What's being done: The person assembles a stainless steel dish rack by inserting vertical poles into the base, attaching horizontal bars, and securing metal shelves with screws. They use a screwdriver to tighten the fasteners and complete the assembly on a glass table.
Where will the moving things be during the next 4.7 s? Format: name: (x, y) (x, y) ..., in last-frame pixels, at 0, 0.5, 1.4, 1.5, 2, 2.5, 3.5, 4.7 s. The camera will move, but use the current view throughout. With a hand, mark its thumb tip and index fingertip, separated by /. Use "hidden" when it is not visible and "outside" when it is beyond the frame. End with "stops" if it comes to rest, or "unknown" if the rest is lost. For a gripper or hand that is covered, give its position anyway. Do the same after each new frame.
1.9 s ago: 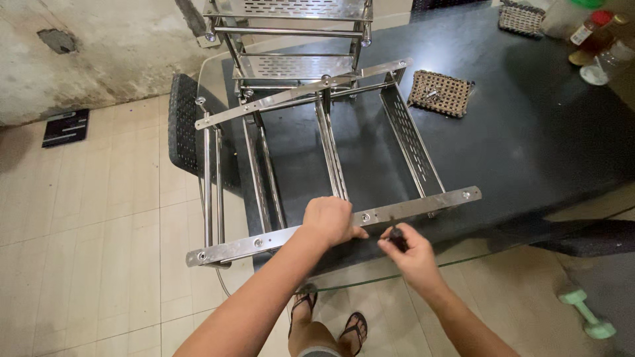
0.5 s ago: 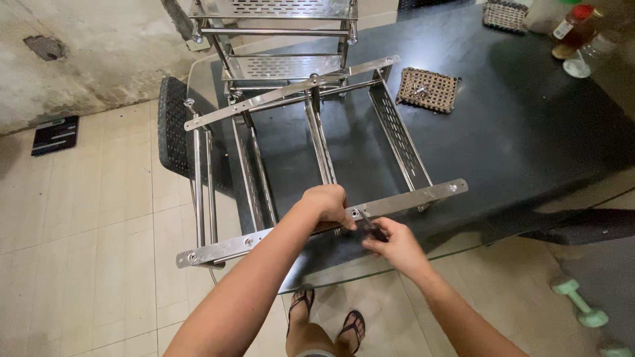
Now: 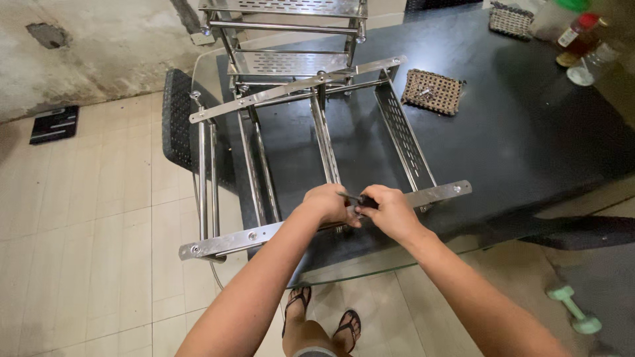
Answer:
black-handled screwdriver: (359, 199) (358, 207) (401, 194) (396, 197) (384, 204) (378, 203) (360, 204) (360, 199)
right hand: (359, 209)/(364, 201) (361, 214)/(367, 206) (415, 202)/(403, 186) (411, 203)/(400, 191) (400, 211)/(387, 200) (394, 207)/(386, 199) (373, 201)/(363, 192) (367, 199)/(355, 183)

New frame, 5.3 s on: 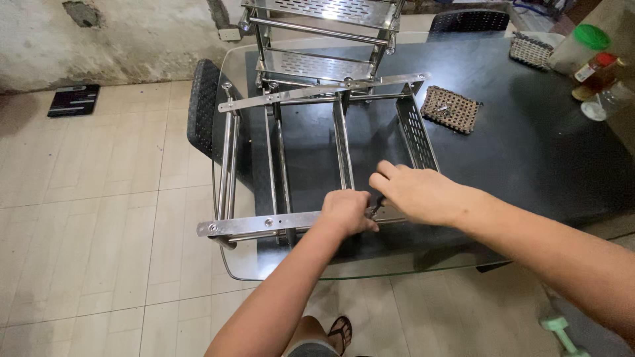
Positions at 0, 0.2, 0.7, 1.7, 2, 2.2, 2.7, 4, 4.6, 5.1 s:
right hand: (391, 203)/(379, 187) (390, 201)/(380, 187) (384, 203)/(374, 191) (384, 199)/(386, 187) (387, 198)/(385, 187) (388, 205)/(375, 192) (386, 197)/(382, 186) (390, 194)/(398, 189) (390, 201)/(387, 184) (392, 200)/(396, 189)

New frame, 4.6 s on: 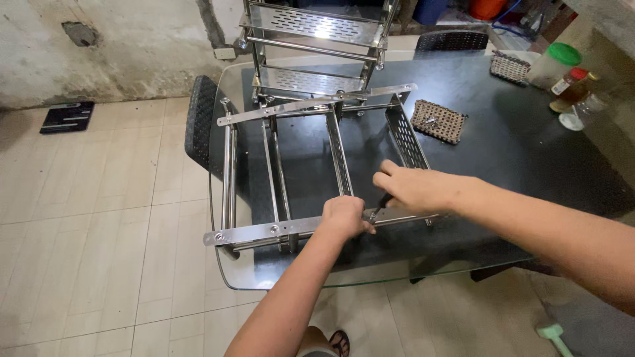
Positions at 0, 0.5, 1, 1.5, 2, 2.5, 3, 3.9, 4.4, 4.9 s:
black-handled screwdriver: (382, 201) (382, 206) (381, 206) (407, 142) (369, 135) (374, 115) (366, 107) (370, 114) (374, 113) (369, 116)
flat steel bar with holes: (317, 103) (317, 103) (317, 103) (317, 103) (317, 103) (317, 103) (315, 87) (318, 97) (310, 95) (312, 93)
left hand: (373, 234)/(357, 216) (377, 231)/(359, 217) (377, 230)/(358, 215) (355, 188)/(360, 179) (345, 136)/(350, 129) (323, 132)/(324, 135) (321, 115)/(319, 112) (352, 127)/(341, 119) (347, 120)/(329, 109) (350, 125)/(342, 120)
right hand: (385, 208)/(381, 192) (387, 207)/(391, 197) (383, 210)/(394, 202) (405, 156)/(400, 152) (353, 142)/(354, 139) (358, 121)/(357, 121) (356, 114)/(358, 112) (359, 122)/(358, 123) stops

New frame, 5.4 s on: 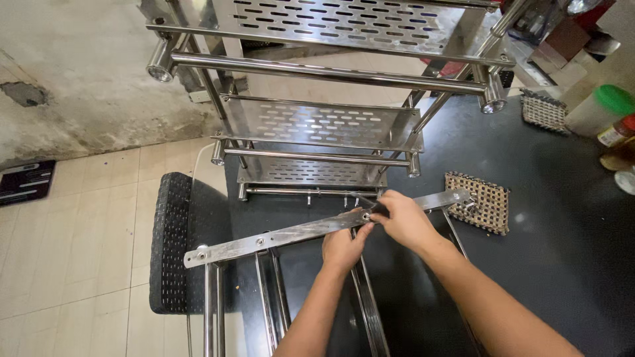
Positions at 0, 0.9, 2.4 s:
black-handled screwdriver: (374, 205) (353, 202) (368, 193)

